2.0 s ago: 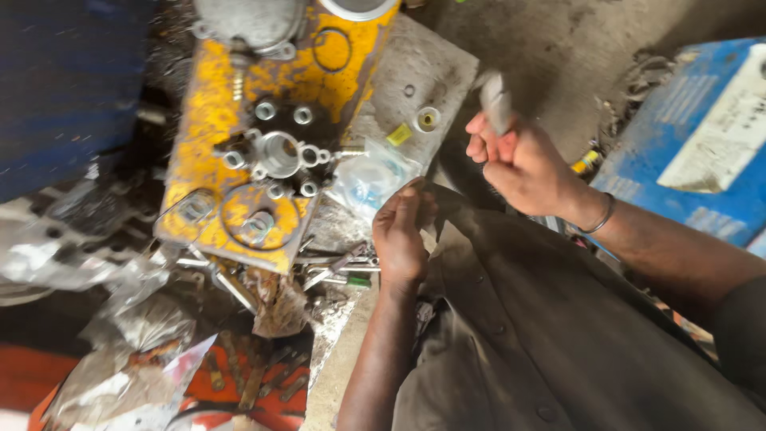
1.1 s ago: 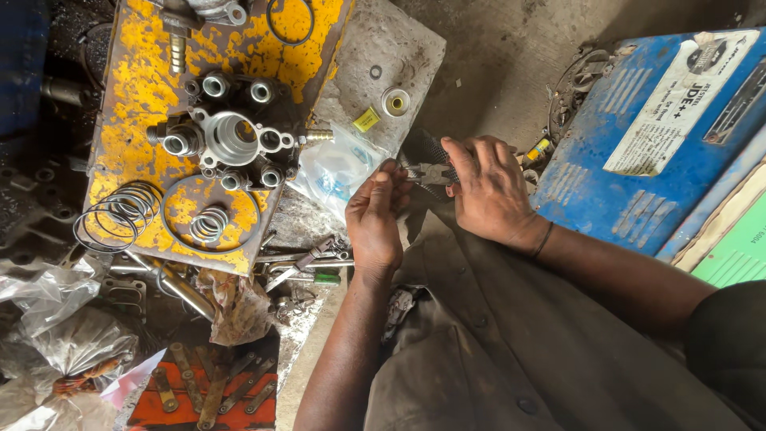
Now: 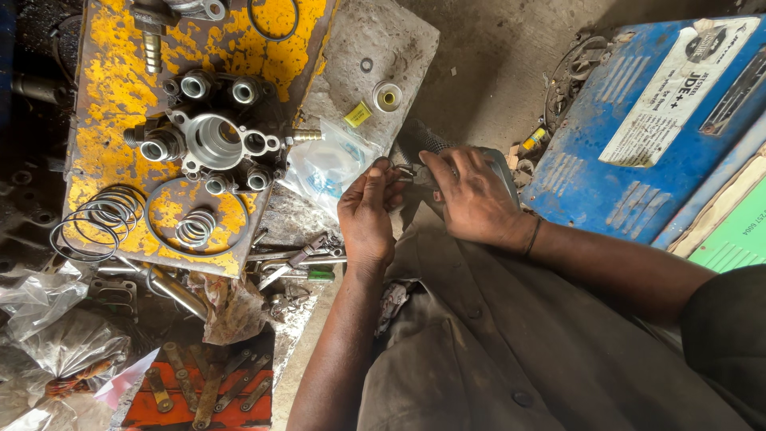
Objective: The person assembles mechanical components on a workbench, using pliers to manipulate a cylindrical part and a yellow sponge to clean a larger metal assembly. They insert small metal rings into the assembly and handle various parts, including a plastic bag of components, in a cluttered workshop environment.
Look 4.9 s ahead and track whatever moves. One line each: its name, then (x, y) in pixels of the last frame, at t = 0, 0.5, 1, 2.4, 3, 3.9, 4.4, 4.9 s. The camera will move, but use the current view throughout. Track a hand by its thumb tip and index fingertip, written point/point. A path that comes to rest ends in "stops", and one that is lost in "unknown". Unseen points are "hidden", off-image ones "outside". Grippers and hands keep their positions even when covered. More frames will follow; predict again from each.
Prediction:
red-handled circlip pliers: (431, 178) (432, 179) (431, 181) (428, 181) (436, 127) (418, 112) (426, 111) (445, 98)
cylindrical metal valve piston: (388, 97) (388, 97) (388, 97) (388, 97) (388, 97) (383, 91) (387, 84) (400, 123)
thin metal circlip ring: (397, 172) (398, 171) (396, 175) (395, 176) (394, 101) (384, 92) (392, 85) hidden
left hand: (374, 171)/(388, 163) (378, 169)/(392, 162) (379, 172)/(392, 165) (381, 180)/(390, 168) (383, 138)/(372, 122) (370, 91)/(372, 74) (378, 87)/(378, 71) (412, 139)/(399, 104)
right hand: (438, 195)/(426, 153) (435, 197)/(428, 152) (434, 198)/(429, 152) (435, 197)/(426, 154) (447, 147)/(438, 96) (437, 142)/(433, 107) (438, 132)/(436, 105) (437, 140)/(427, 95)

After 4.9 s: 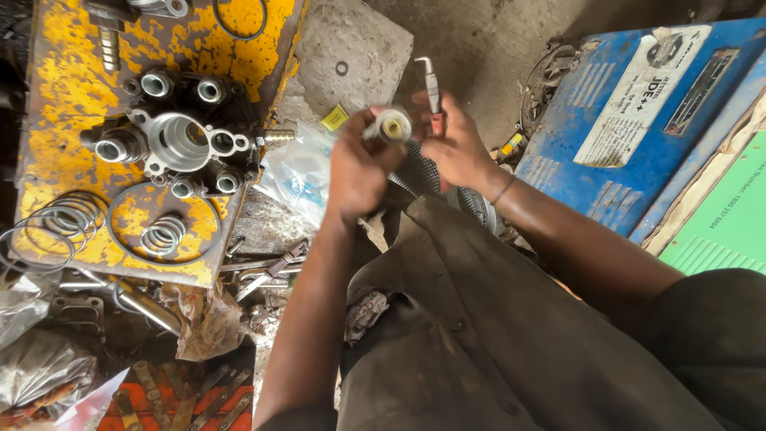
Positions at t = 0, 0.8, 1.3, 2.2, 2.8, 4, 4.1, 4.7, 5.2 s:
red-handled circlip pliers: (434, 105) (334, 301) outside outside outside outside outside outside (384, 427)
cylindrical metal valve piston: (391, 128) outside outside outside outside outside outside outside outside
left hand: (402, 145)/(389, 110) outside/(242, 401) outside outside outside outside outside outside outside
right hand: (426, 147)/(417, 102) (382, 343)/(324, 299) outside outside outside outside outside outside (400, 430)/(378, 414)

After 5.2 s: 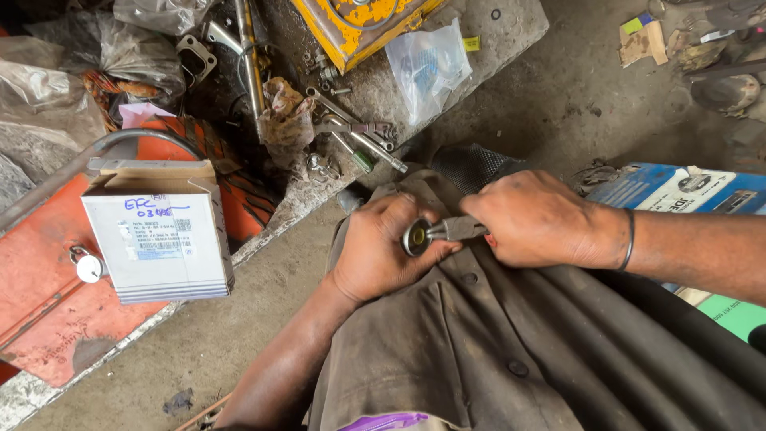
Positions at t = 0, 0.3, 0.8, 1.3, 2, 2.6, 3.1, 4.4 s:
red-handled circlip pliers: (474, 227) (466, 222) (482, 225) (477, 223) (471, 229) (483, 225) (480, 229) (500, 226)
cylindrical metal valve piston: (416, 236) (408, 233) (406, 223) (409, 227) (412, 235) (413, 229) (414, 237) (426, 222)
left hand: (453, 248)/(426, 221) (451, 244)/(423, 214) (420, 227)/(403, 201) (439, 234)/(411, 204) (435, 239)/(415, 211) (431, 229)/(418, 209) (428, 244)/(427, 214) (419, 235)/(439, 187)
right hand: (489, 234)/(477, 215) (483, 226)/(475, 215) (492, 234)/(480, 214) (489, 233)/(479, 210) (486, 230)/(482, 216) (498, 232)/(493, 212) (501, 233)/(494, 209) (512, 230)/(505, 213)

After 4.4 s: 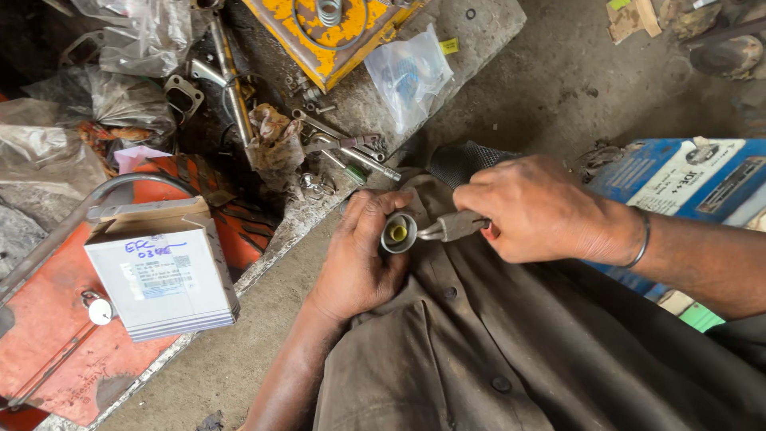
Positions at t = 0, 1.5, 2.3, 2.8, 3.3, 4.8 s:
red-handled circlip pliers: (473, 223) (463, 216) (486, 157) (492, 37) (480, 20) outside
cylindrical metal valve piston: (399, 232) (364, 227) (368, 198) (406, 157) (408, 111) (405, 121)
small yellow packet: (448, 47) (448, 47) (448, 47) (448, 47) (448, 47) (434, 110)
left hand: (395, 246)/(403, 197) (396, 228)/(368, 208) (359, 207)/(364, 153) (376, 131)/(410, 134) (391, 103)/(395, 89) (408, 141)/(386, 110)
right hand: (485, 224)/(474, 209) (468, 224)/(453, 212) (472, 175)/(470, 153) (485, 50)/(497, 28) (475, 33)/outside (440, 110)/(427, 102)

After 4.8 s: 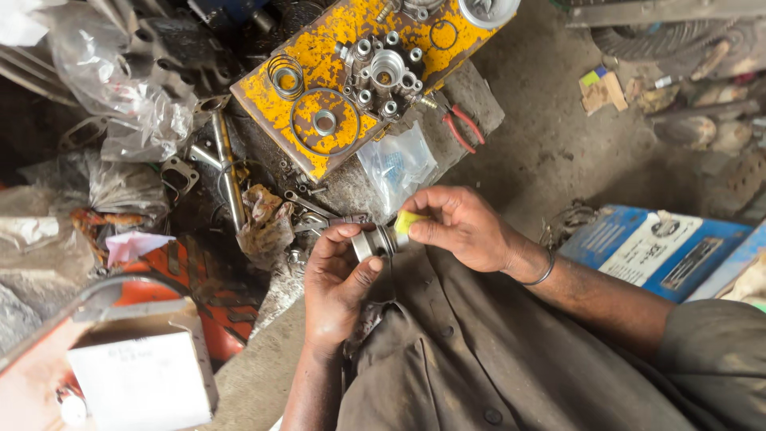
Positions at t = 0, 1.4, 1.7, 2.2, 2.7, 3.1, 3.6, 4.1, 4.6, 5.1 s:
cylindrical metal valve piston: (376, 242) (398, 287) (398, 288) (379, 271) (354, 267) (349, 259) (352, 269) (343, 259) (337, 258) (335, 274)
small yellow packet: (408, 221) (409, 249) (408, 244) (438, 286) (418, 275) hidden hidden hidden hidden (410, 244)
left hand: (379, 263)/(358, 231) (394, 314)/(386, 285) (391, 316)/(380, 288) (386, 297)/(355, 267) (326, 268)/(334, 271) (306, 270)/(337, 260) (314, 256)/(349, 255) (308, 261)/(349, 261) (304, 267)/(344, 257) (296, 282)/(326, 271)
right hand: (411, 230)/(399, 219) (410, 250)/(397, 249) (408, 246)/(396, 246) (440, 288)/(373, 237) (423, 273)/(362, 252) (408, 254)/(360, 266) (414, 249)/(354, 263) (402, 255)/(353, 262) (401, 248)/(360, 252) (416, 240)/(368, 220)

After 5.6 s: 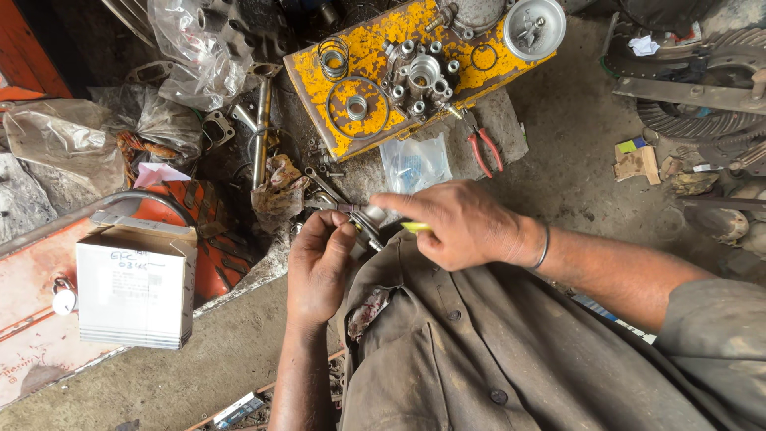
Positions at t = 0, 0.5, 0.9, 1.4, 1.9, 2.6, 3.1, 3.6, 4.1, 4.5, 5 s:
cylindrical metal valve piston: (364, 223) (362, 230) (367, 230) (366, 231) (352, 223) (358, 224) (337, 222) (350, 205) (367, 209) (362, 200) (383, 224)
small yellow packet: (416, 227) (402, 213) (415, 198) (418, 221) (421, 243) (404, 242) (407, 227) (422, 253) (427, 244) (435, 249) (424, 262)
left hand: (346, 228)/(348, 227) (366, 242)/(356, 222) (369, 245)/(355, 221) (365, 240)/(356, 222) (353, 244)/(338, 221) (365, 240)/(347, 222) (306, 220)/(330, 216) (344, 226)/(332, 213) (384, 229)/(352, 220) (365, 227)/(367, 209) (393, 242)/(390, 221)
right hand: (422, 231)/(372, 191) (403, 217)/(383, 178) (413, 201)/(392, 163) (417, 235)/(378, 207) (430, 243)/(397, 230) (411, 243)/(366, 200) (415, 231)/(371, 186) (429, 252)/(371, 206) (438, 237)/(376, 205) (446, 243)/(380, 211) (426, 265)/(394, 192)

